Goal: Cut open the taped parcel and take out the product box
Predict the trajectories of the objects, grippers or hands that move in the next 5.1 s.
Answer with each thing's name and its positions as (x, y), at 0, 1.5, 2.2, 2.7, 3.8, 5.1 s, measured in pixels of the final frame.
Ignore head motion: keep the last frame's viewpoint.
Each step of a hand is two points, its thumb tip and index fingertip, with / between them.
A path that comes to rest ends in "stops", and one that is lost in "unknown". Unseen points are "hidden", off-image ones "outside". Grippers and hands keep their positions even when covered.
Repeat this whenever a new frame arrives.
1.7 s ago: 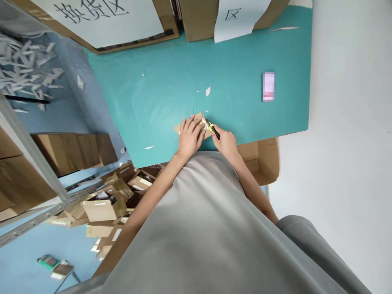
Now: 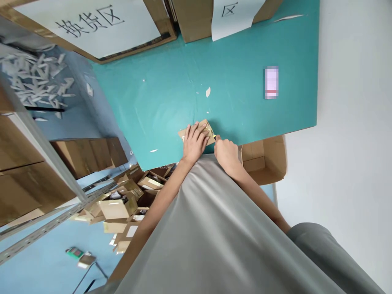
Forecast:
small taped cardboard parcel: (198, 134) (196, 135) (198, 133) (197, 134) (187, 138) (198, 134)
yellow and black utility knife: (215, 137) (219, 125) (193, 137) (191, 135) (215, 137) (191, 146)
left hand: (207, 137)/(209, 132) (182, 144)/(179, 137) (187, 142)/(183, 132) (186, 141)/(182, 132) (169, 143)/(166, 138) (188, 130)/(187, 126)
right hand: (219, 143)/(218, 140) (218, 128)/(219, 134) (195, 141)/(190, 138) (190, 137)/(188, 137) (205, 134)/(211, 137) (189, 149)/(193, 140)

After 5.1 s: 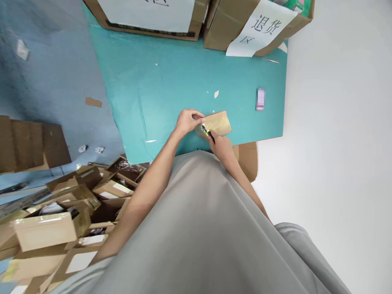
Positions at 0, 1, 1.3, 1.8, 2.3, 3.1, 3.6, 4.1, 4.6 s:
small taped cardboard parcel: (214, 126) (221, 123) (217, 122) (219, 123) (217, 123) (218, 123) (212, 125) (196, 128) (212, 125)
yellow and black utility knife: (209, 135) (242, 125) (242, 127) (243, 125) (242, 121) stops
left hand: (206, 120)/(204, 118) (225, 125)/(226, 118) (226, 126)/(226, 122) (226, 127)/(224, 124) (224, 127)/(224, 124) (222, 128)/(222, 124) (203, 132)/(199, 122) (179, 135)/(171, 128) (200, 130)/(196, 128)
right hand: (210, 136)/(210, 130) (237, 127)/(233, 127) (231, 130)/(228, 127) (232, 132)/(227, 129) (232, 129)/(228, 127) (230, 134)/(226, 133) (236, 125)/(238, 120) (207, 127)/(204, 128) (226, 125)/(224, 123)

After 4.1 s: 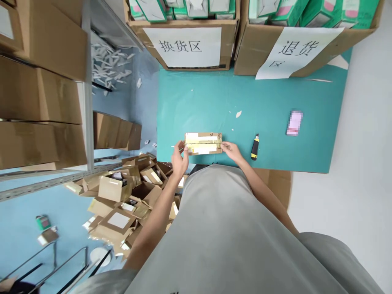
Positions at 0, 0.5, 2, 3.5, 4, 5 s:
small taped cardboard parcel: (203, 144) (223, 143) (223, 147) (225, 146) (224, 142) (224, 142)
crumpled white paper scrap: hidden hidden (216, 147) (223, 144) (214, 139) (200, 125)
left hand: (186, 147)/(184, 140) (211, 145)/(209, 143) (215, 154)/(215, 152) (220, 143)/(224, 141) (209, 140)/(215, 134) (214, 148)/(222, 142)
right hand: (219, 144)/(217, 144) (238, 145)/(239, 142) (234, 135)/(238, 139) (242, 133)/(244, 131) (212, 143)/(213, 130) (231, 153)/(228, 149)

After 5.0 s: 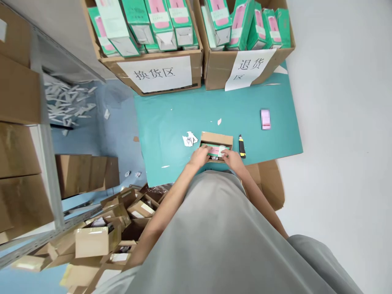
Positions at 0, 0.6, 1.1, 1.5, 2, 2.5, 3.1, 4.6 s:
green and pink product box: (216, 151) (216, 150) (220, 146) (220, 127) (212, 123) (214, 122) (215, 130) (217, 130)
left hand: (207, 156)/(213, 149) (205, 149)/(210, 144) (204, 154)/(210, 139) (204, 134)/(192, 116) (212, 143)/(203, 137) (211, 144)/(200, 136) (215, 150)/(202, 140) (210, 150)/(202, 146)
right hand: (224, 156)/(220, 153) (225, 156)/(220, 146) (231, 151)/(226, 140) (228, 140)/(231, 126) (220, 138)/(218, 131) (216, 132)/(220, 117) (213, 117)/(220, 100) (221, 114)/(221, 110)

